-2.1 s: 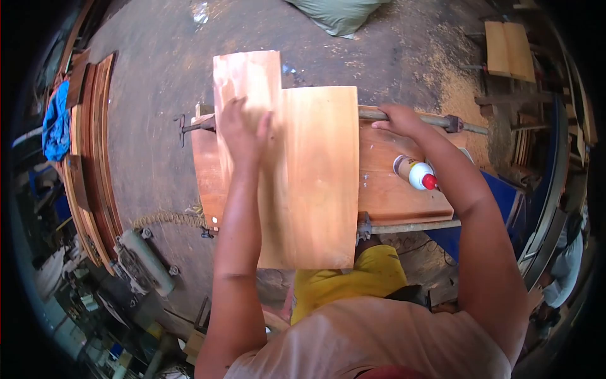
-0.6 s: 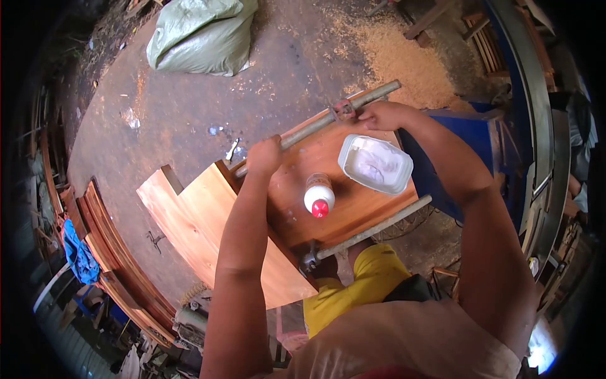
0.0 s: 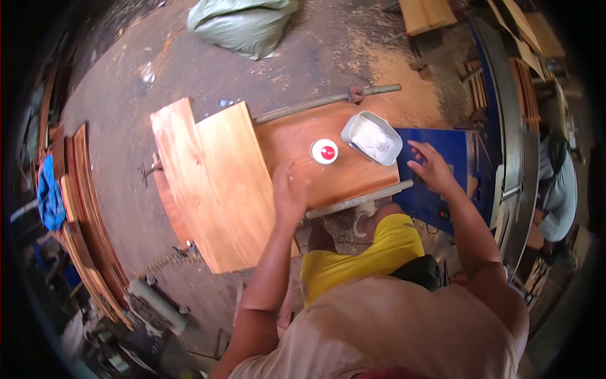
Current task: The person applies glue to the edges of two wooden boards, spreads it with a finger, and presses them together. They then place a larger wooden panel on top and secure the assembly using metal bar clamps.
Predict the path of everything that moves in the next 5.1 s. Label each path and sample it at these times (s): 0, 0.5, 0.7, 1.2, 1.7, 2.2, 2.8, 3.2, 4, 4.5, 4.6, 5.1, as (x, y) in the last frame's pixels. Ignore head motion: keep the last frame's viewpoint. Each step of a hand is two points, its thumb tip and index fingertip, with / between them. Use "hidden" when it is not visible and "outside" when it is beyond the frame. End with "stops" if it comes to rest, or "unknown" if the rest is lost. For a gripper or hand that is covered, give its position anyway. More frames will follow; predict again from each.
white glue bottle with red cap: (325, 152) (324, 153) (326, 169) (324, 183) stops
white plastic tub: (372, 138) (370, 141) (366, 152) (361, 167) stops
long narrow wooden board: (189, 185) (189, 185) (189, 185) (189, 185) (189, 185) (200, 195) (198, 173) stops
left hand: (307, 177)/(289, 158) (339, 155)/(313, 148) (338, 171)/(312, 166) (269, 256)/(260, 261) (253, 255)/(250, 260) (254, 256)/(251, 260) (259, 256)/(254, 263) (373, 216)/(362, 227) (368, 94)/(368, 93) (359, 92)/(361, 90) stops
right hand: (411, 163)/(411, 139) (378, 126)/(372, 123) (369, 134)/(362, 132) (335, 141)/(327, 130) (193, 121)/(195, 114) (179, 103)/(182, 99) (207, 104)/(202, 97) (353, 76)/(340, 73) (357, 86)/(341, 92) (356, 88)/(348, 95) stops

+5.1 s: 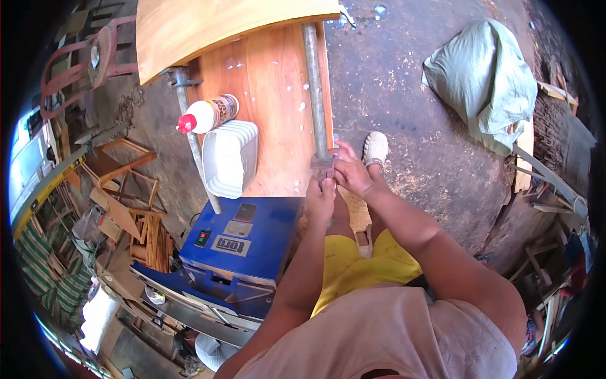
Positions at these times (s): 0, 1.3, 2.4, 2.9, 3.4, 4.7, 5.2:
left hand: (326, 177)/(330, 176) (329, 179)/(324, 172) (342, 228)/(340, 231) (378, 248)/(378, 247) (351, 274)/(348, 270) (389, 222)/(386, 222) (430, 194)/(423, 189)
right hand: (336, 170)/(331, 166) (339, 176)/(332, 157) (496, 33)/(487, 13) (508, 33)/(496, 17) (508, 86)/(501, 61) (526, 52)/(517, 40) (509, 10)/(498, 5)

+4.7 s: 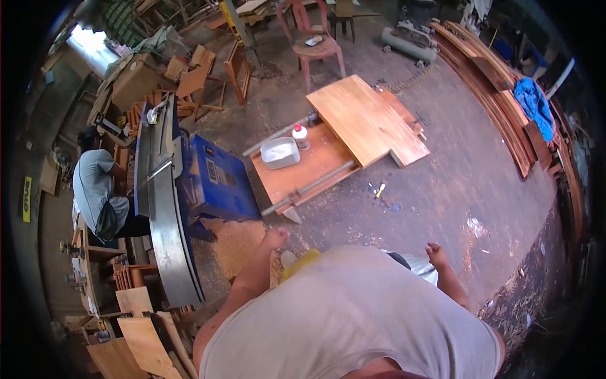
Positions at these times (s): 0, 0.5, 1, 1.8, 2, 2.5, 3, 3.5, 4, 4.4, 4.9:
left hand: (289, 235)/(286, 237) (321, 223)/(319, 222) (279, 267)/(277, 270) (239, 282)/(240, 286) (240, 269)/(243, 273) (246, 224)/(246, 228) (237, 207)/(236, 211) (231, 199)/(231, 202) (231, 192)/(230, 195) (231, 200)/(231, 203) (246, 191)/(246, 192)
right hand: (425, 248)/(427, 245) (439, 230)/(438, 229) (403, 207)/(402, 205) (286, 203)/(286, 199) (313, 202)/(317, 201) (378, 210)/(380, 213) (353, 196)/(355, 200) (318, 197)/(322, 199) (330, 221)/(333, 227) (328, 223)/(329, 225) (313, 198)/(315, 201)

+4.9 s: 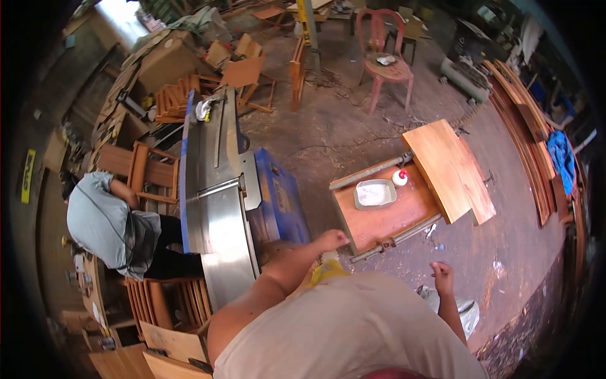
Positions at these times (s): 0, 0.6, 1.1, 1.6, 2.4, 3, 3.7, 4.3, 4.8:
left hand: (349, 243)/(345, 241) (426, 281)/(408, 278) (356, 256)/(347, 263) (322, 180)/(324, 181) (370, 236)/(368, 235) (425, 301)/(422, 298) (464, 290)/(463, 287) (459, 338)/(457, 336) (427, 347)/(425, 347)
right hand: (432, 265)/(430, 266) (421, 289)/(419, 277) (425, 247)/(420, 223) (386, 213)/(393, 191) (414, 325)/(423, 323) outside outside (331, 348)/(320, 349) (307, 354)/(299, 352)

